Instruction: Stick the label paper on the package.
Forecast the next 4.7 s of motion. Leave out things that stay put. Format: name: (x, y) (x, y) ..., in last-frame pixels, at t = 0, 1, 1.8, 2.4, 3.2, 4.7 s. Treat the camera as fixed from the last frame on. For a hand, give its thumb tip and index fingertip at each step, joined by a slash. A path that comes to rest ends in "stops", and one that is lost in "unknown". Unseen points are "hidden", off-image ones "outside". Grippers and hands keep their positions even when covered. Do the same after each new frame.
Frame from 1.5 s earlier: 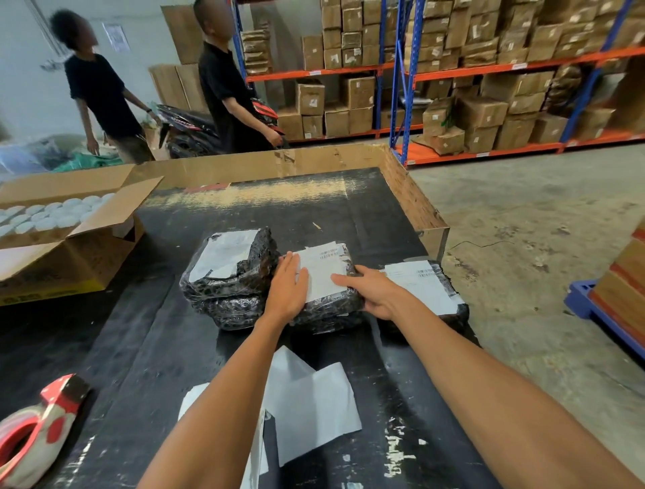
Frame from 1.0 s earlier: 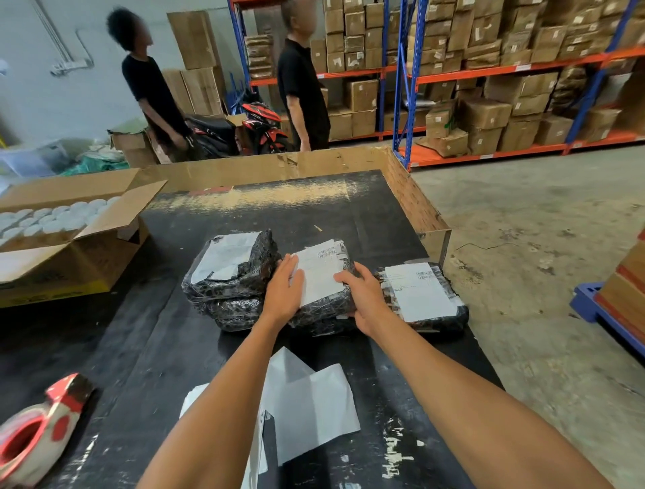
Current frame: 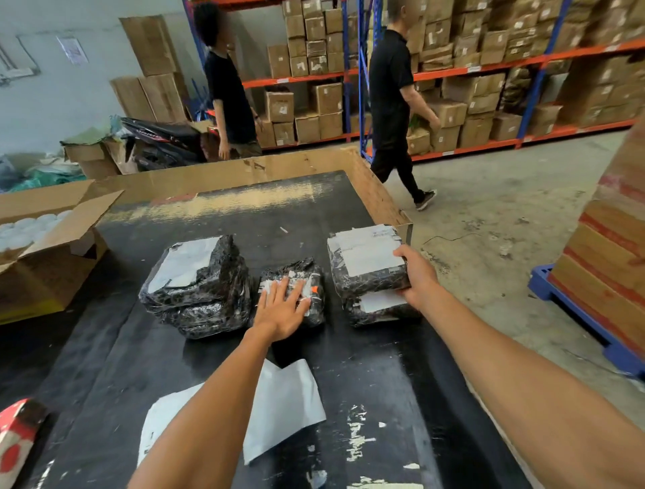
black plastic-wrapped package: (367, 259) (377, 272) (384, 273) stops
white barcode label: (176, 429) (176, 429) (176, 429) (191, 445) (257, 368) (278, 371)
left hand: (307, 298)/(299, 278) (308, 297)/(299, 281) (174, 399)/(189, 380) (181, 404)/(188, 379) (213, 345)/(237, 356) (284, 353)/(287, 343)
right hand: (389, 255)/(388, 252) (407, 266)/(411, 261) (236, 383)/(232, 385) (206, 400)/(218, 406) (282, 339)/(278, 340) (311, 343)/(307, 351)

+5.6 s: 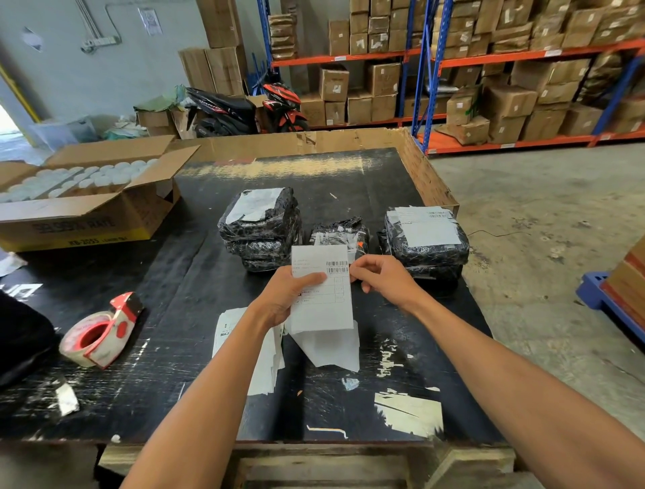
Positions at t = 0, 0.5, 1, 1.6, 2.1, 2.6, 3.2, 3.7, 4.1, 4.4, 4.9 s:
white barcode label: (321, 287) (323, 286) (323, 284) (336, 278) (342, 276) (353, 282) (362, 274) (352, 246) (321, 242) (300, 220) (323, 223)
white label backing sheet: hidden hidden hidden hidden hidden hidden hidden (371, 280) (376, 263) (369, 301) (301, 363)
left hand: (326, 278)/(328, 272) (327, 276)/(328, 271) (330, 276)/(335, 270) (340, 250)/(334, 252) (339, 259)/(343, 261) (345, 261)/(346, 262) (341, 237)/(355, 243) (326, 237)/(337, 242) (284, 236)/(293, 237) (271, 219)/(278, 217) (302, 222)/(311, 223)
right hand: (350, 270)/(348, 275) (351, 268)/(348, 275) (346, 268)/(345, 274) (346, 261)/(347, 270) (348, 265)/(347, 271) (346, 243)/(349, 247) (351, 247)/(355, 251) (371, 249)/(376, 249) (401, 273)/(393, 266) (380, 297)/(372, 293) (370, 266)/(379, 238)

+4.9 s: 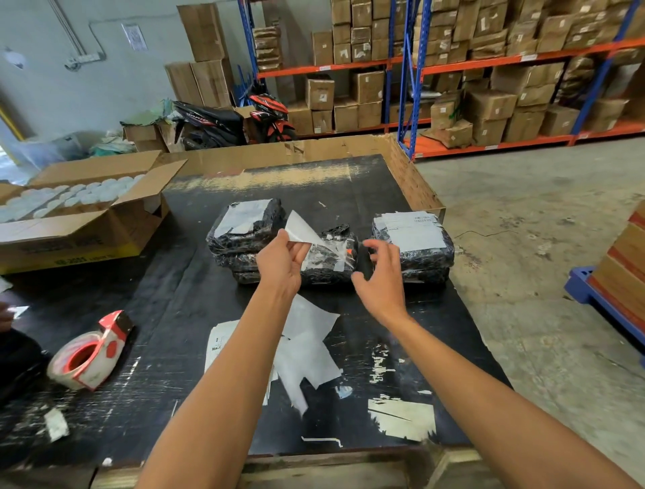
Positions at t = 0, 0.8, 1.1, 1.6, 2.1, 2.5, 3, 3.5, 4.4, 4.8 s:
black plastic-wrapped package with orange mark: (329, 256) (329, 256) (329, 256) (329, 256) (329, 256) (329, 256) (329, 256) (329, 256) (323, 253) (328, 240)
white barcode label: (307, 234) (347, 259) (333, 257) (325, 245) (324, 249) (324, 250) (328, 253) (330, 256) (327, 253) (325, 241)
left hand: (287, 234)/(295, 235) (331, 268)/(332, 266) (312, 261)/(314, 262) (297, 243)/(305, 249) (298, 251)/(305, 256) (296, 253)/(304, 258) (307, 249)/(313, 230) (324, 245)/(317, 234) (312, 249)/(304, 241) (308, 247)/(313, 249)
right hand: (354, 274)/(362, 246) (362, 260)/(364, 257) (356, 258)/(355, 257) (344, 246)/(355, 239) (344, 249)/(351, 244) (347, 250)/(349, 245) (343, 245)/(333, 240) (338, 241)/(338, 232) (339, 246)/(350, 256) (336, 223)/(348, 232)

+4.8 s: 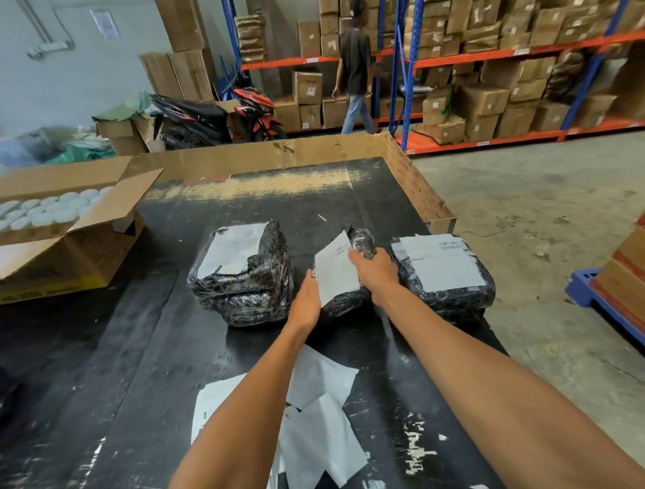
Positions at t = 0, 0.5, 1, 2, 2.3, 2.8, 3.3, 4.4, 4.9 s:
black plastic-wrapped package with orange mark: (343, 272) (436, 235) (444, 244) (443, 247) (450, 247) stops
white barcode label: (336, 268) (423, 226) (438, 235) (445, 237) stops
white barcode label: (220, 415) (220, 415) (220, 415) (220, 415) (220, 415) (243, 429) (265, 396) (324, 360) (322, 351)
left hand: (316, 278)/(320, 276) (350, 313)/(332, 292) (351, 314)/(332, 293) (335, 327)/(332, 306) (291, 365)/(298, 352) (230, 410)/(229, 383) (223, 400)/(223, 375) (329, 347)/(323, 337) (328, 339)/(324, 329)
right hand: (351, 249)/(363, 257) (444, 213)/(449, 214) (458, 226)/(457, 241) (465, 261)/(474, 240) (392, 323)/(383, 311) (251, 394)/(280, 401) (276, 375)/(285, 381) (354, 337)/(350, 336) (354, 321)/(351, 331)

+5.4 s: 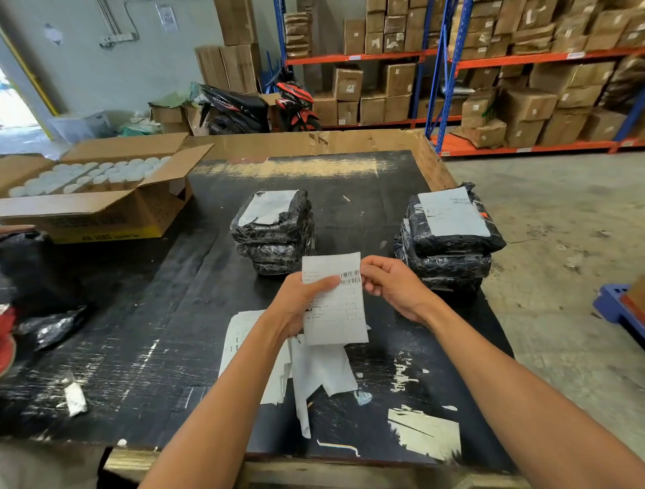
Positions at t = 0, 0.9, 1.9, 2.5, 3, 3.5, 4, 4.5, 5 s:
white barcode label: (335, 298) (359, 288) (320, 250) (268, 238) (317, 242) (335, 232) (284, 196) (266, 197) (268, 200)
white label backing sheet: hidden hidden (355, 260) (338, 308) (336, 356) stops
left hand: (339, 281)/(339, 276) (339, 258)/(342, 257) (300, 254)/(302, 250) (251, 234)/(256, 228) (302, 232)/(303, 228) (311, 238)/(310, 240) (255, 200)/(260, 198) (243, 198)/(251, 193) (240, 206)/(249, 203)
right hand: (357, 270)/(352, 276) (346, 264)/(344, 272) (371, 258)/(366, 262) (360, 305)/(352, 299) (325, 270)/(333, 242) (354, 232)/(354, 231) (308, 197)/(304, 198) (285, 197)/(304, 190) (288, 209)/(298, 199)

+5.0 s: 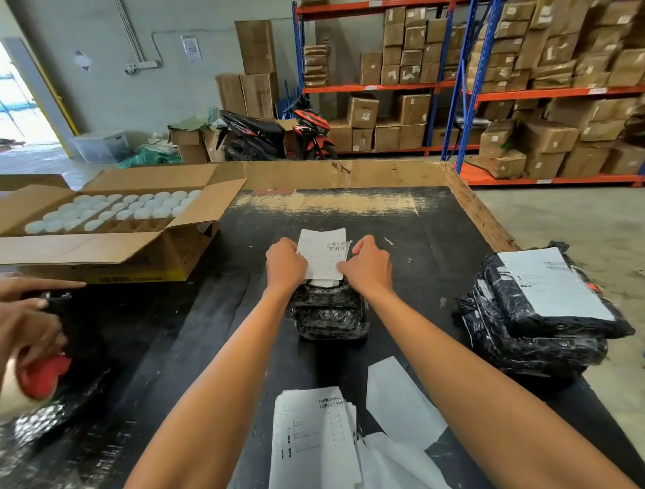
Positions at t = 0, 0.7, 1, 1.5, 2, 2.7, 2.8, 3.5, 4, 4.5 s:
black plastic-wrapped package: (326, 274) (326, 274) (326, 274) (327, 275) (333, 274) (486, 412) (527, 437) (577, 439) (590, 450) (590, 450)
white barcode label: (321, 254) (322, 262) (323, 264) (322, 266) (333, 266) (480, 397) (518, 422) (569, 424) (588, 438) (588, 438)
white barcode label: (313, 441) (313, 441) (313, 441) (313, 441) (313, 441) (313, 441) (313, 441) (313, 441) (313, 455) (340, 409)
left hand: (287, 259)/(297, 255) (312, 248)/(310, 237) (309, 255)/(299, 239) (301, 260)/(294, 247) (309, 264)/(303, 248) (360, 323)/(348, 291) (357, 328)/(346, 292) (363, 341)/(348, 301) (300, 401)/(316, 389) (299, 409)/(301, 384)
right hand: (343, 265)/(356, 253) (327, 255)/(339, 237) (316, 285)/(344, 243) (335, 252)/(358, 264) (350, 247)/(374, 259) (501, 369)/(482, 370) (535, 393)/(517, 399) (593, 397)/(594, 382) (348, 417)/(354, 415) (353, 400)/(366, 404)

